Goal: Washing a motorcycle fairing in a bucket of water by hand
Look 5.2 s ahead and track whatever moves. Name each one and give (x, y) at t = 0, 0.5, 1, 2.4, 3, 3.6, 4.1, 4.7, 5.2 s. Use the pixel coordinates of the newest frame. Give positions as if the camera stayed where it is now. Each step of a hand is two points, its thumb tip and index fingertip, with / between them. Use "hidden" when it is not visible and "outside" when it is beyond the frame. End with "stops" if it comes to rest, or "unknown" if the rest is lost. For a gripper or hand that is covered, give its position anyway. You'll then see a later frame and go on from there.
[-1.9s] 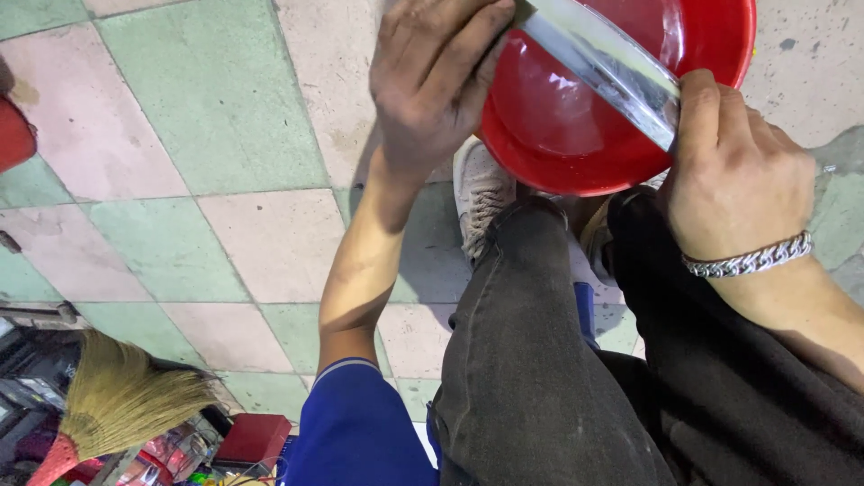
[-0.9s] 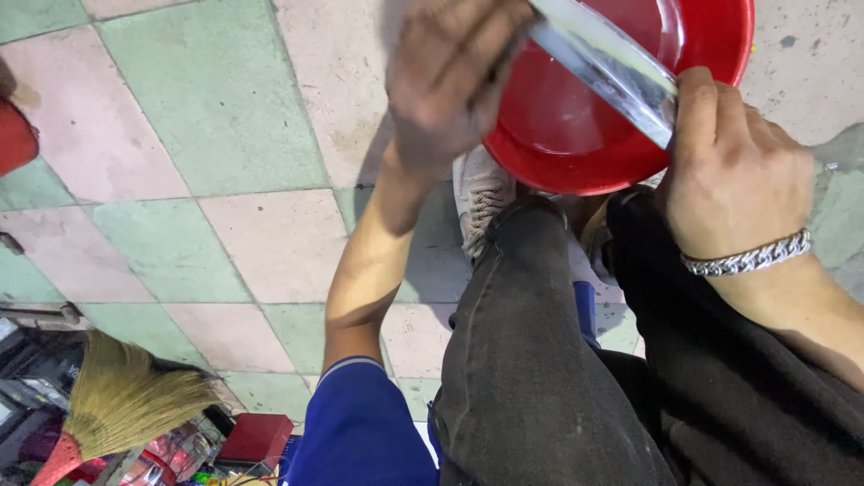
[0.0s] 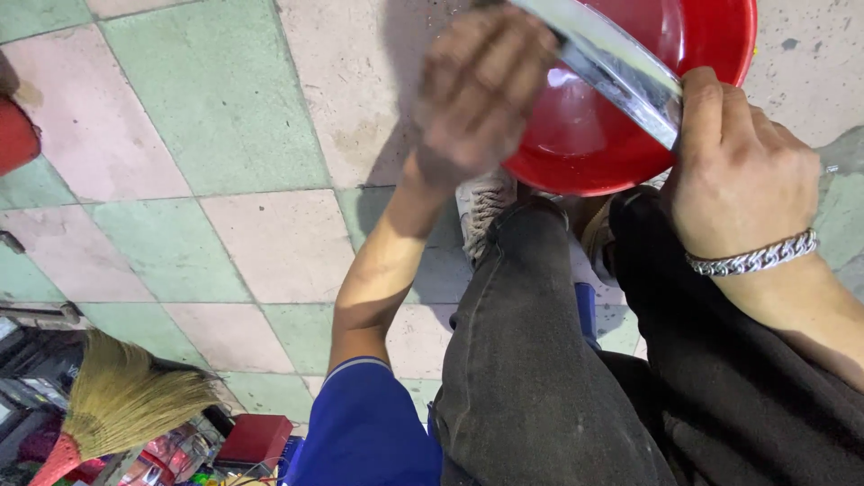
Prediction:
dark sandpaper piece: (533, 40) (507, 28) (541, 51) (565, 72) (541, 50) (501, 12) (532, 26) (516, 26) (519, 20)
left hand: (534, 74)/(546, 47) (504, 44)/(514, 19) (564, 72)/(573, 62) (597, 72)/(598, 65) (573, 68)/(565, 49) (469, 29)/(502, 2) (549, 65)/(540, 44) (509, 51)/(511, 23) (535, 57)/(527, 33)

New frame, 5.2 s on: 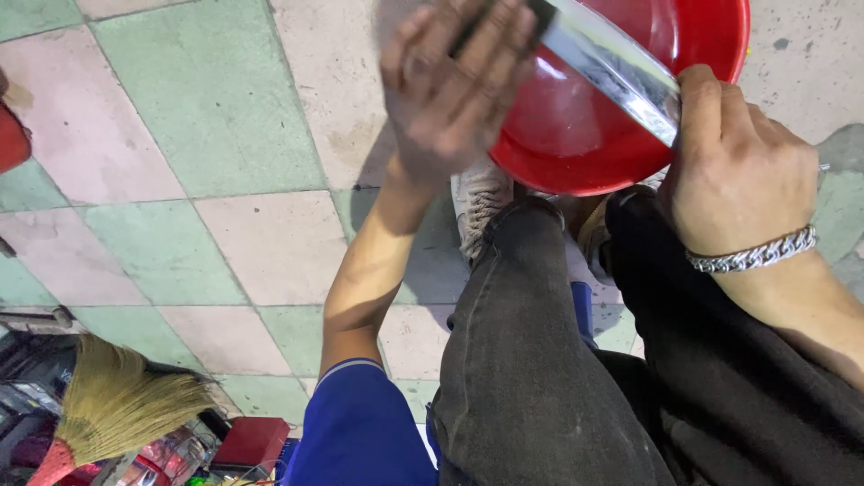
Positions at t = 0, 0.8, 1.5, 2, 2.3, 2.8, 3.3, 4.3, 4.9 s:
dark sandpaper piece: (513, 22) (515, 32) (514, 39) (517, 39) (516, 27) (513, 9) (489, 6) (499, 22) (493, 27)
left hand: (529, 58)/(521, 35) (533, 64)/(535, 44) (525, 68)/(544, 39) (521, 67)/(526, 36) (489, 16)/outside (518, 53)/(512, 26) (513, 31)/(509, 5) (522, 57)/(521, 30) (517, 59)/(517, 28)

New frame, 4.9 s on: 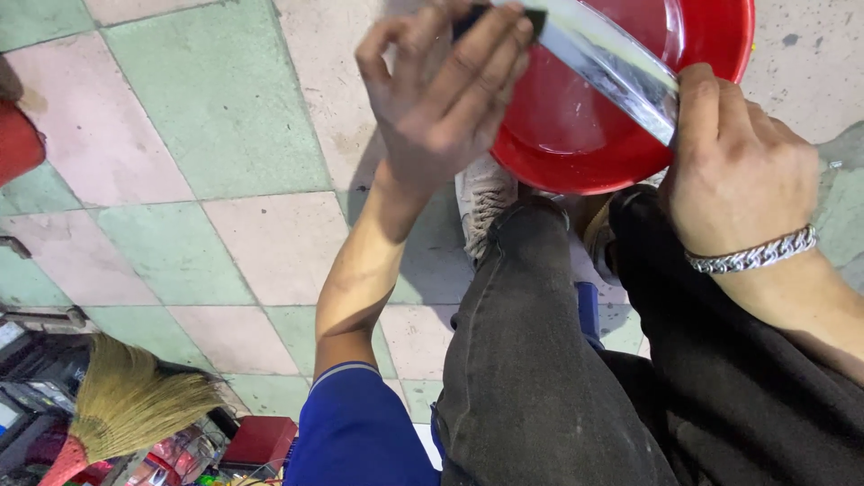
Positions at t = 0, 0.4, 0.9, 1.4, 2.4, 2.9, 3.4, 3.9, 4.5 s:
dark sandpaper piece: (499, 27) (508, 31) (507, 22) (503, 11) (510, 26) (520, 24) (516, 15) (550, 49) (542, 36)
left hand: (524, 58)/(524, 28) (535, 59)/(535, 28) (525, 50)/(530, 23) (527, 38)/(527, 17) (529, 61)/(532, 36) (557, 53)/(552, 36) (542, 56)/(555, 32) (592, 71)/(586, 54) (576, 70)/(589, 51)

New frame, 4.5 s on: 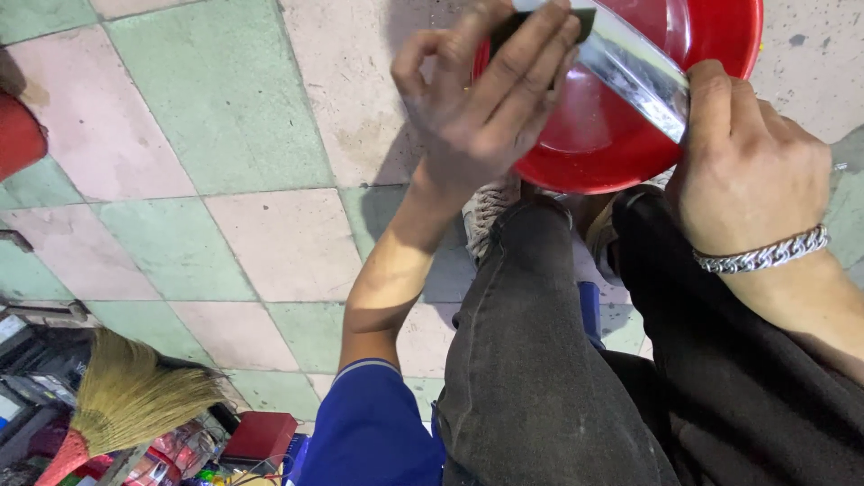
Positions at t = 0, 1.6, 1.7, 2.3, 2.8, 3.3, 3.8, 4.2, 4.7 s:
silver motorcycle fairing panel: (610, 51) (613, 50) (614, 50) (609, 49) (619, 49) (658, 46) (646, 46) stops
dark sandpaper piece: (541, 32) (539, 57) (523, 32) (500, 3) (517, 15) (534, 26) (550, 38) (627, 73) (586, 13)
left hand: (575, 67)/(589, 48) (572, 80)/(574, 62) (512, 69)/(541, 35) (537, 42)/(523, 5) (495, 48)/(485, 19) (557, 84)/(555, 97) (535, 31)/outside (644, 115)/(676, 87) (576, 39)/(602, 6)
right hand: (712, 116)/(705, 72) (711, 105)/(708, 71) (713, 108)/(711, 73) (713, 114)/(707, 71) (713, 114)/(711, 78) (738, 128)/(749, 73) (736, 114)/(745, 79) (737, 119)/(740, 84) (733, 115)/(734, 90)

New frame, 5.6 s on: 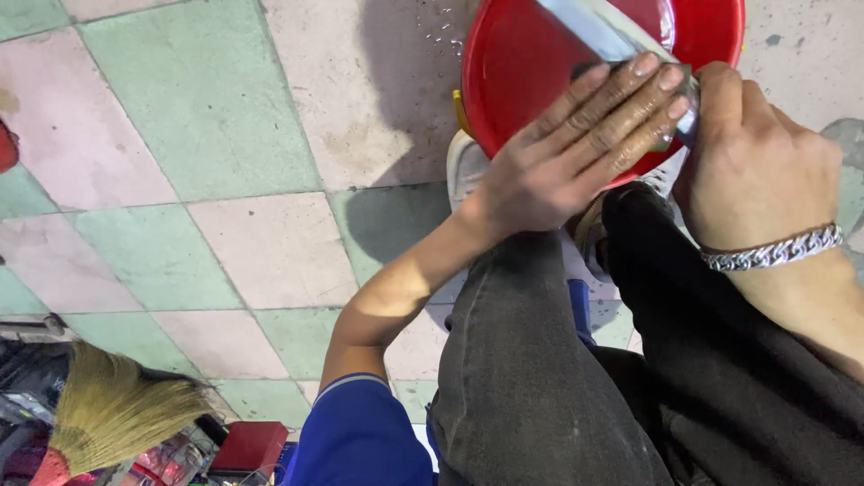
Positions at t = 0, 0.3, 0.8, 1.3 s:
silver motorcycle fairing panel: (620, 47) (618, 47) (648, 68) (646, 83)
dark sandpaper piece: (632, 99) (592, 47) (583, 44) (596, 60)
left hand: (621, 129)/(655, 103) (573, 79)/(616, 55) (559, 69)/(605, 38) (589, 90)/(642, 53)
right hand: (714, 123)/(714, 93) (712, 116)/(711, 94) (791, 183)/(777, 114) (804, 178)/(790, 132)

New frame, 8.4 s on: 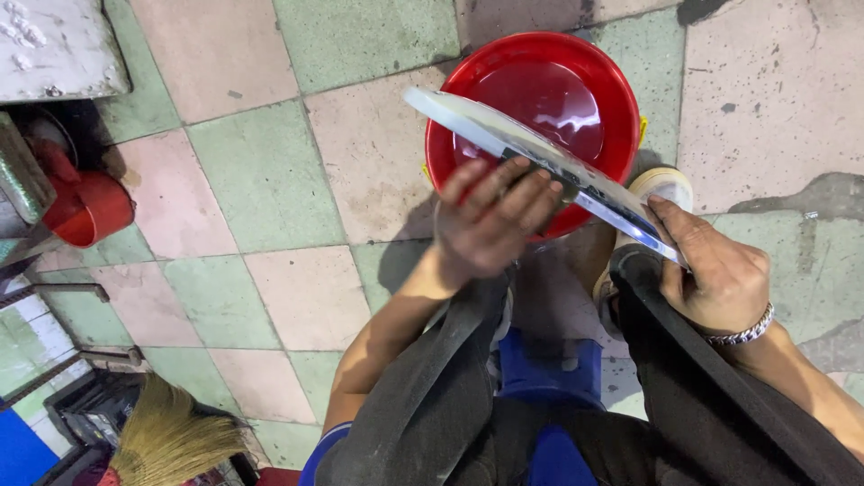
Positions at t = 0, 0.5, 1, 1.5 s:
dark sandpaper piece: (535, 181) (474, 141) (526, 171) (505, 155)
left hand: (510, 184)/(523, 188) (476, 156)/(496, 144) (539, 176)/(544, 168) (515, 176)/(533, 156)

